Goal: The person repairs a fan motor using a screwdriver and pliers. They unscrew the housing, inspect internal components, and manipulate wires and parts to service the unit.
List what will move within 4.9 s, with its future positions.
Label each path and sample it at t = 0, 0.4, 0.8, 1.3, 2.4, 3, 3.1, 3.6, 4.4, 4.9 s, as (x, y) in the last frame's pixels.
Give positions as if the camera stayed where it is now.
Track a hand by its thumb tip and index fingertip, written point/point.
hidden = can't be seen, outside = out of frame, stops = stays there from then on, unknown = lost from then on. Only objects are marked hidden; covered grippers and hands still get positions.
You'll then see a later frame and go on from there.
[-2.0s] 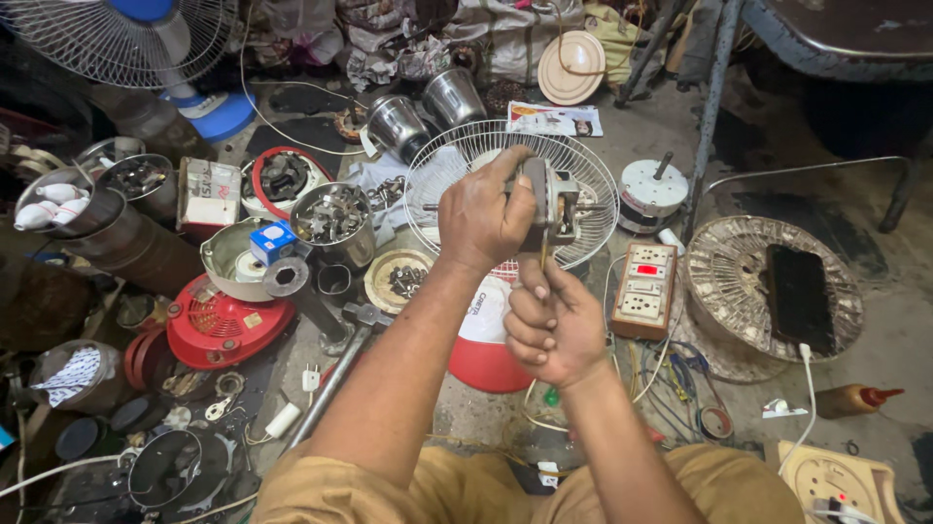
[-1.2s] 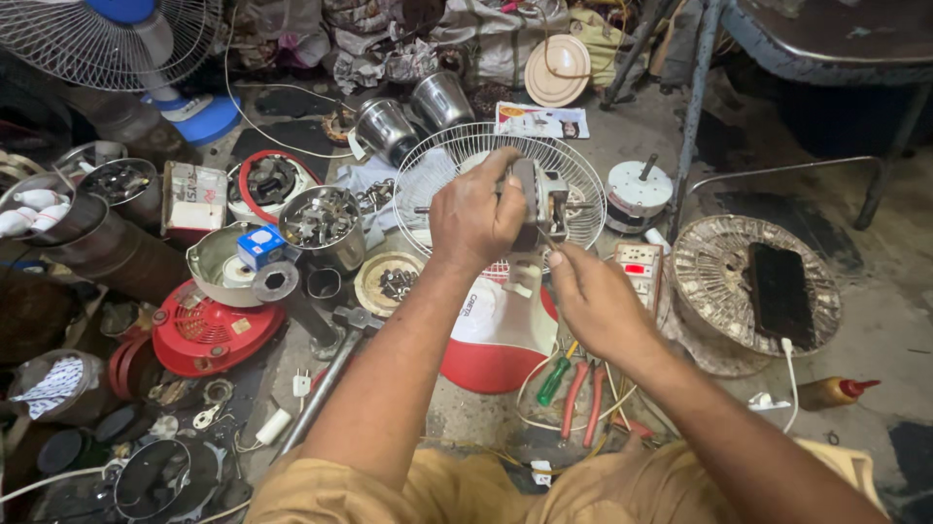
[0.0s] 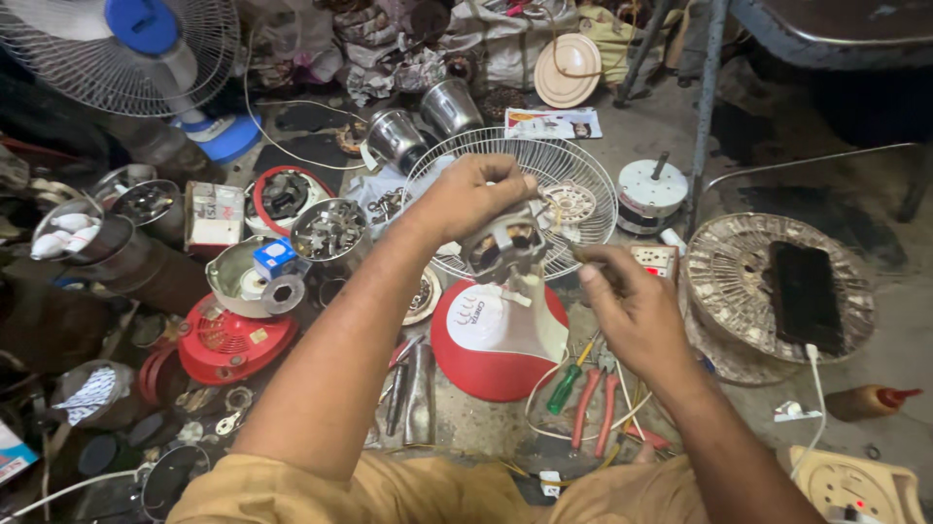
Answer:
yellow-handled screwdriver: (577, 253) (550, 248) (539, 244) (555, 263) (522, 455) stops
silver motor end cover: (504, 245) (484, 254) (485, 256) (492, 256) (533, 237) (529, 243) (531, 245) (531, 251) (538, 260) (794, 372)
copper-wound motor stator: (496, 220) (481, 229) (485, 231) (490, 232) (514, 221) (513, 224) (515, 225) (516, 226) (516, 234) (507, 242)
left hand: (531, 187)/(522, 201) (522, 205)/(510, 215) (521, 214)/(514, 221) (522, 207)/(506, 215) (518, 161)/(511, 181) (519, 163)/(511, 180) (520, 164)/(512, 181) (522, 167)/(516, 182) (521, 168)/(515, 183) (514, 170)/(503, 180)
right hand: (583, 274)/(582, 252) (556, 259)/(547, 239) (554, 258)/(545, 247) (569, 273)/(564, 262) (527, 304)/(601, 222) (513, 274)/(550, 209) (513, 278)/(553, 209) (518, 273)/(559, 220) (536, 282)/(576, 233) (913, 393)/(799, 322)

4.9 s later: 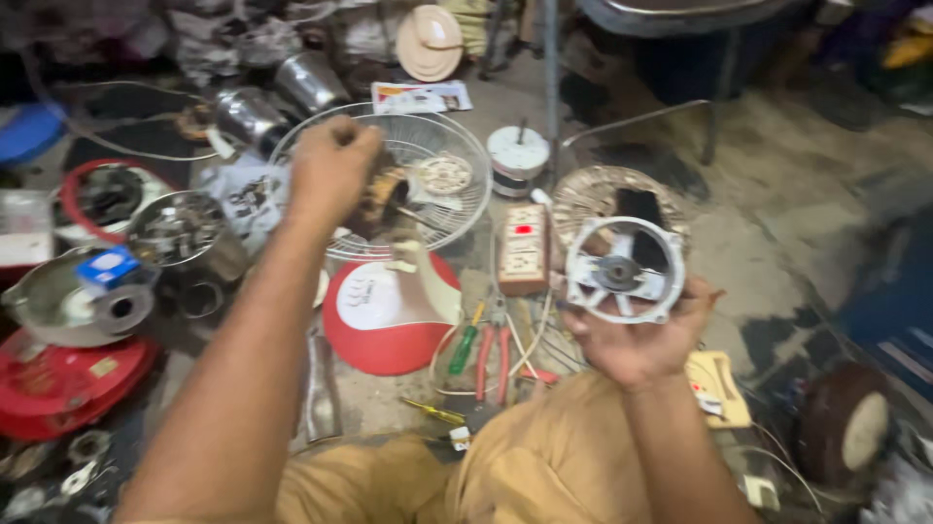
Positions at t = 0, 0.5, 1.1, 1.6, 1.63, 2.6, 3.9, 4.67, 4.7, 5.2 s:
silver motor end cover: (622, 271) (606, 267) (447, 360) (426, 379) stops
copper-wound motor stator: (379, 204) (375, 195) (383, 198) (385, 182) (383, 183) (525, 265) (484, 351) stops
red and white table fan with wire guard: (386, 233) (383, 229) (377, 232) (371, 234) stops
left hand: (375, 130)/(366, 142) (370, 124)/(369, 145) (379, 130)/(375, 145) (369, 143)/(391, 143) (370, 144)/(391, 142) (347, 142)/(370, 145) (355, 122)/(352, 135) (363, 129)/(371, 159) (364, 128)/(371, 159) (364, 129)/(366, 166)
right hand: (702, 274)/(626, 235) (671, 258)/(611, 226) (431, 376)/(457, 336) (363, 237)/(418, 133) (354, 233)/(407, 129) (575, 233)/(515, 221) (482, 276)/(496, 265) (366, 221)/(385, 166) (366, 222)/(383, 166) (369, 221)/(376, 164)

